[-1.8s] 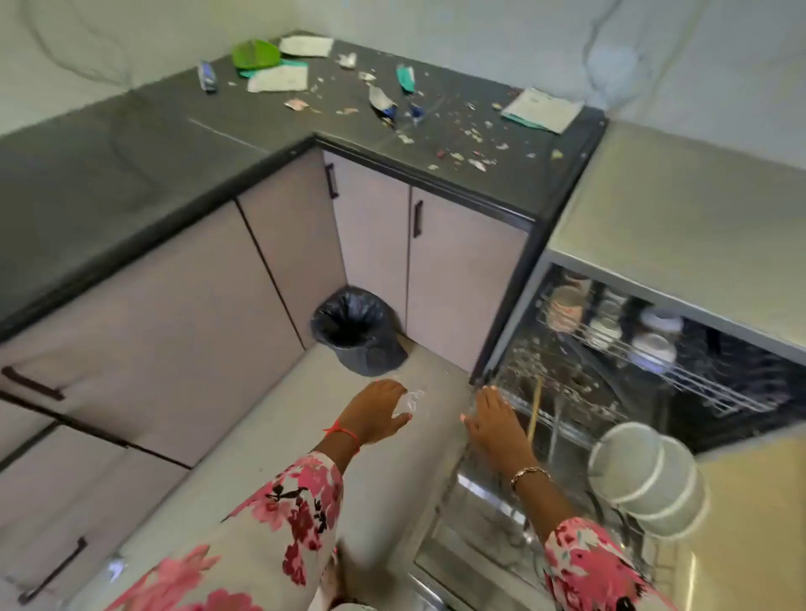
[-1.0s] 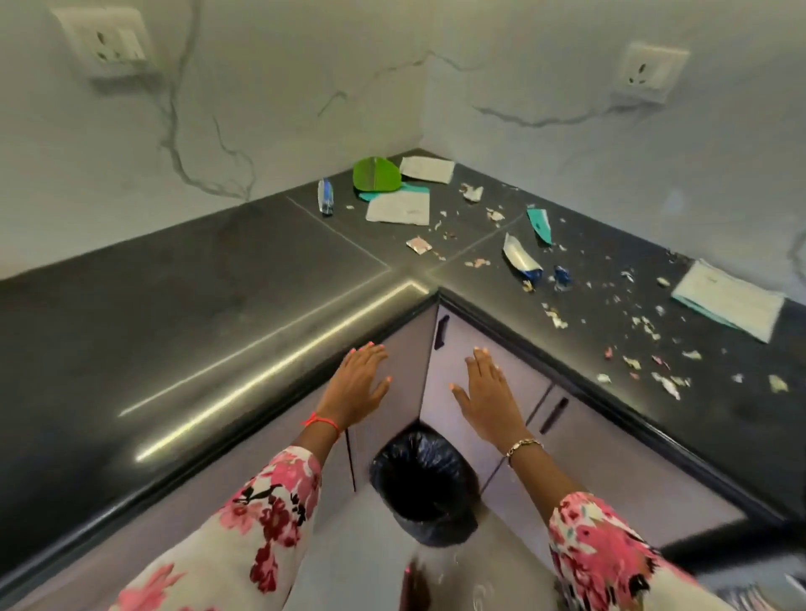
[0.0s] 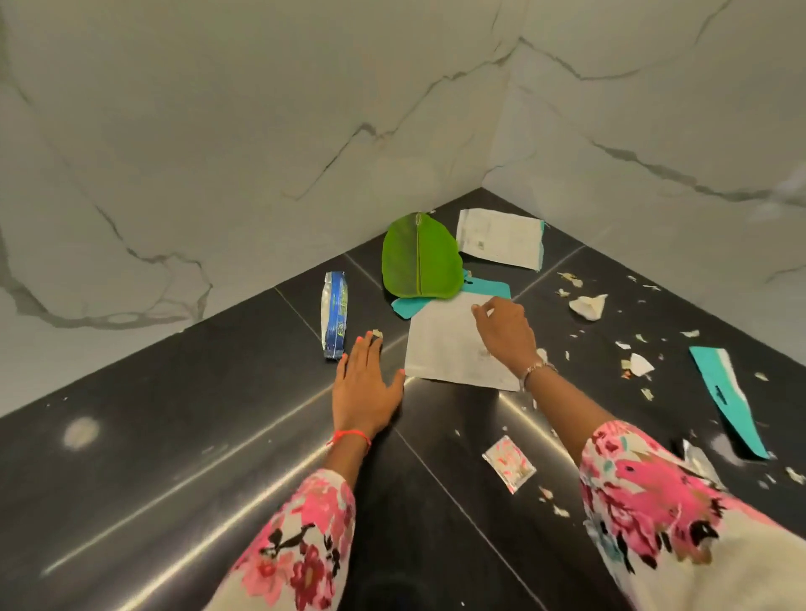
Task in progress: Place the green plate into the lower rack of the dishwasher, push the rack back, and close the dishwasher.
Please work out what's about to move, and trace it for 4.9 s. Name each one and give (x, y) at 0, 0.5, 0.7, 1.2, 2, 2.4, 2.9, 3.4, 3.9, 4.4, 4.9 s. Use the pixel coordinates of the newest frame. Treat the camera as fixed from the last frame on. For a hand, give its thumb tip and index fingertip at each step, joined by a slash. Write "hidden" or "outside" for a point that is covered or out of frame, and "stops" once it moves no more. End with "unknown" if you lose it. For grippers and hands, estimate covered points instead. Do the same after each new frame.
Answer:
green leaf-shaped plate: (422, 258) (421, 258) (430, 272) (463, 304) outside hidden hidden hidden hidden outside outside
left hand: (399, 366)/(376, 330) (399, 364)/(376, 326) (399, 364)/(376, 327) (401, 366)/(375, 330) outside outside unknown
right hand: (477, 304)/(484, 313) (448, 291)/(462, 286) (466, 291)/(464, 285) (471, 328)/(481, 326) outside unknown

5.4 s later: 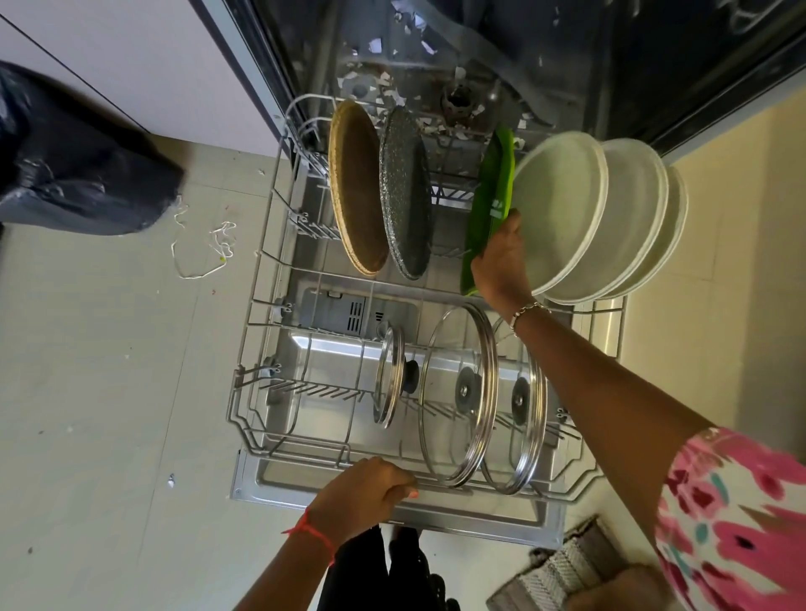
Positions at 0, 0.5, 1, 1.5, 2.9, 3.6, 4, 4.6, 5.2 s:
green leaf-shaped plate: (490, 208) (472, 223) (474, 216) (476, 209) (481, 245) (481, 245) hidden hidden hidden
wire dishwasher rack with plates and lids: (429, 307) (429, 307) (429, 307) (429, 307) (448, 301) (482, 115) (493, 62) (499, 49) (468, 183)
left hand: (415, 481)/(420, 478) (417, 481)/(416, 483) (416, 478)/(418, 483) (414, 477)/(420, 475) (367, 454)/(384, 445) (405, 234)/(412, 235) (409, 160)/(423, 162) (419, 120)/(425, 129) (378, 386)/(376, 375)
right hand: (489, 255)/(511, 211) (471, 254)/(491, 221) (472, 254)/(497, 213) (461, 240)/(502, 210) (455, 464)/(452, 469) (485, 246)/(483, 247) (496, 167)/(500, 169) (501, 134)/(501, 139) (457, 365)/(452, 368)

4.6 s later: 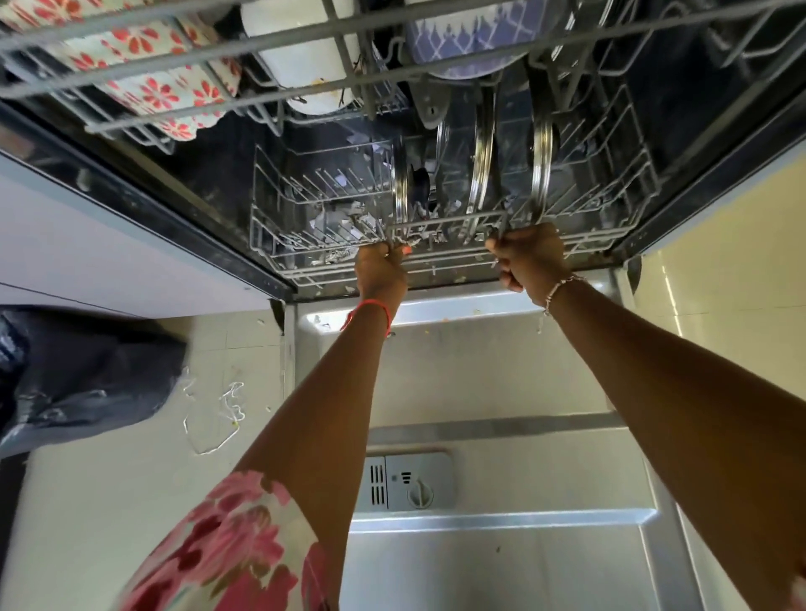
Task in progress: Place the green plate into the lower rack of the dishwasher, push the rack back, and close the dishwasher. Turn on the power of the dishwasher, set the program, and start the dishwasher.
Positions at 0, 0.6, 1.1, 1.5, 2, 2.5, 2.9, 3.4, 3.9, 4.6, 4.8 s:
wire dishwasher rack with plates and lids: (451, 176) (456, 352) (456, 352) (456, 352) (456, 352) hidden hidden hidden hidden hidden hidden
silver dishwasher door: (485, 498) (485, 498) (485, 498) (480, 512) outside (559, 345) (529, 176) (521, 165) (513, 169) (519, 129) (519, 129)
left hand: (392, 254)/(402, 258) (424, 593)/(419, 570) outside outside outside unknown
right hand: (486, 244)/(489, 250) (521, 543)/(515, 544) outside outside outside unknown

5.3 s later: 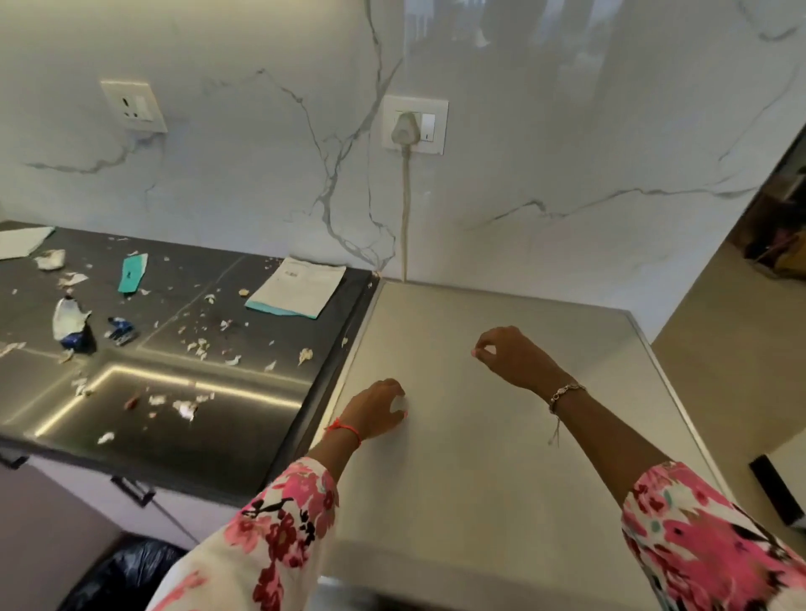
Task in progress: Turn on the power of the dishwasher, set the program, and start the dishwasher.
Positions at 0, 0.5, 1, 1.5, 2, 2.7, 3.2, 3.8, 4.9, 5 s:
left hand: (404, 410)/(401, 391) (400, 327)/(397, 309) (410, 309)/(402, 288) (410, 310)/(402, 290) (395, 375)/(390, 350) outside/(311, 565) (307, 595)/(293, 570) (323, 577)/(293, 581) (329, 581)/(301, 587) (329, 581)/(300, 586)
right hand: (475, 347)/(480, 354) (426, 188)/(428, 162) (416, 163)/(425, 125) (415, 188)/(423, 142) (429, 304)/(428, 305) outside outside/(337, 610) (323, 599)/(338, 567) (378, 596)/(369, 585) (379, 595)/(369, 584)

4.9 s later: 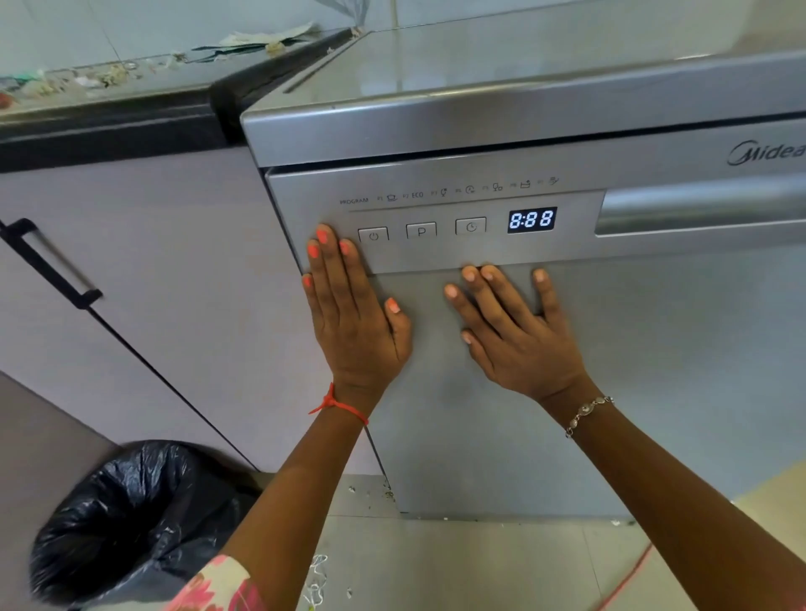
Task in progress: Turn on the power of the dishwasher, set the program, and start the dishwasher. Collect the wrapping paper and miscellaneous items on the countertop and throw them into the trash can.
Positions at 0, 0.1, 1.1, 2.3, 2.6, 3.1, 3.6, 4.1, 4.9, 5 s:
white pouch with teal edge: (258, 40) (258, 40) (258, 40) (258, 40) (258, 40) (253, 40) (248, 33) (26, 27) outside outside
left hand: (384, 290)/(336, 238) (383, 290)/(335, 238) (378, 328)/(343, 249) outside (75, 40)/(92, 45) (161, 58)/(168, 55) (163, 61)/(171, 60) outside outside outside
right hand: (465, 322)/(451, 278) (465, 321)/(452, 277) (479, 412)/(468, 316) outside/(177, 8) outside/(233, 15) (257, 33)/(303, 28) (257, 20)/(268, 25) outside/(45, 1) outside outside

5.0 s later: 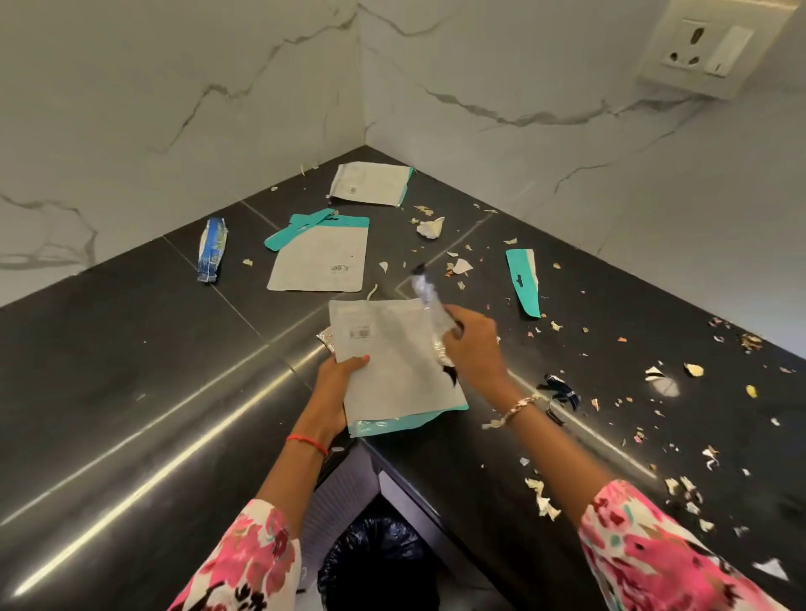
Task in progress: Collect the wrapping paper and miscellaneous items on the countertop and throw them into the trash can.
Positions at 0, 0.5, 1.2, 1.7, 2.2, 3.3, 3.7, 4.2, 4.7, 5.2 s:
white pouch with teal edge: (394, 364) (413, 342) (431, 308) (407, 299) (332, 289) (261, 276) (268, 313) (251, 323) (211, 332) (253, 320)
blue and silver foil wrapper: (435, 317) (389, 338) (411, 304) (385, 305) (296, 313) (222, 292) (222, 270) (207, 277) (173, 280) (213, 273)
torn teal packaging strip: (523, 282) (523, 282) (509, 269) (390, 277) (288, 277) (213, 263) (207, 244) (196, 252) (164, 254) (202, 248)
white pouch with teal header: (322, 256) (322, 256) (322, 256) (322, 256) (322, 256) (348, 207) (284, 254) (279, 268) (253, 277) (281, 271)
torn teal packaging strip: (297, 229) (297, 229) (297, 229) (297, 229) (297, 229) (297, 229) (297, 229) (297, 229) (294, 224) (278, 247)
left hand: (369, 358)/(370, 346) (383, 335)/(389, 324) (401, 293)/(401, 289) (379, 277)/(386, 283) (294, 284)/(294, 279) (216, 265)/(219, 264) (235, 253)/(241, 254) (233, 271)/(231, 266) (200, 273)/(198, 268) (236, 264)/(238, 262)
right hand: (454, 332)/(441, 312) (402, 328)/(403, 334) (514, 283)/(522, 276) (402, 297)/(406, 276) (376, 262)/(376, 270) (366, 226)/(367, 219) (310, 258)/(316, 249) (304, 244)/(311, 253) (299, 228)/(283, 214) (270, 235)/(267, 221)

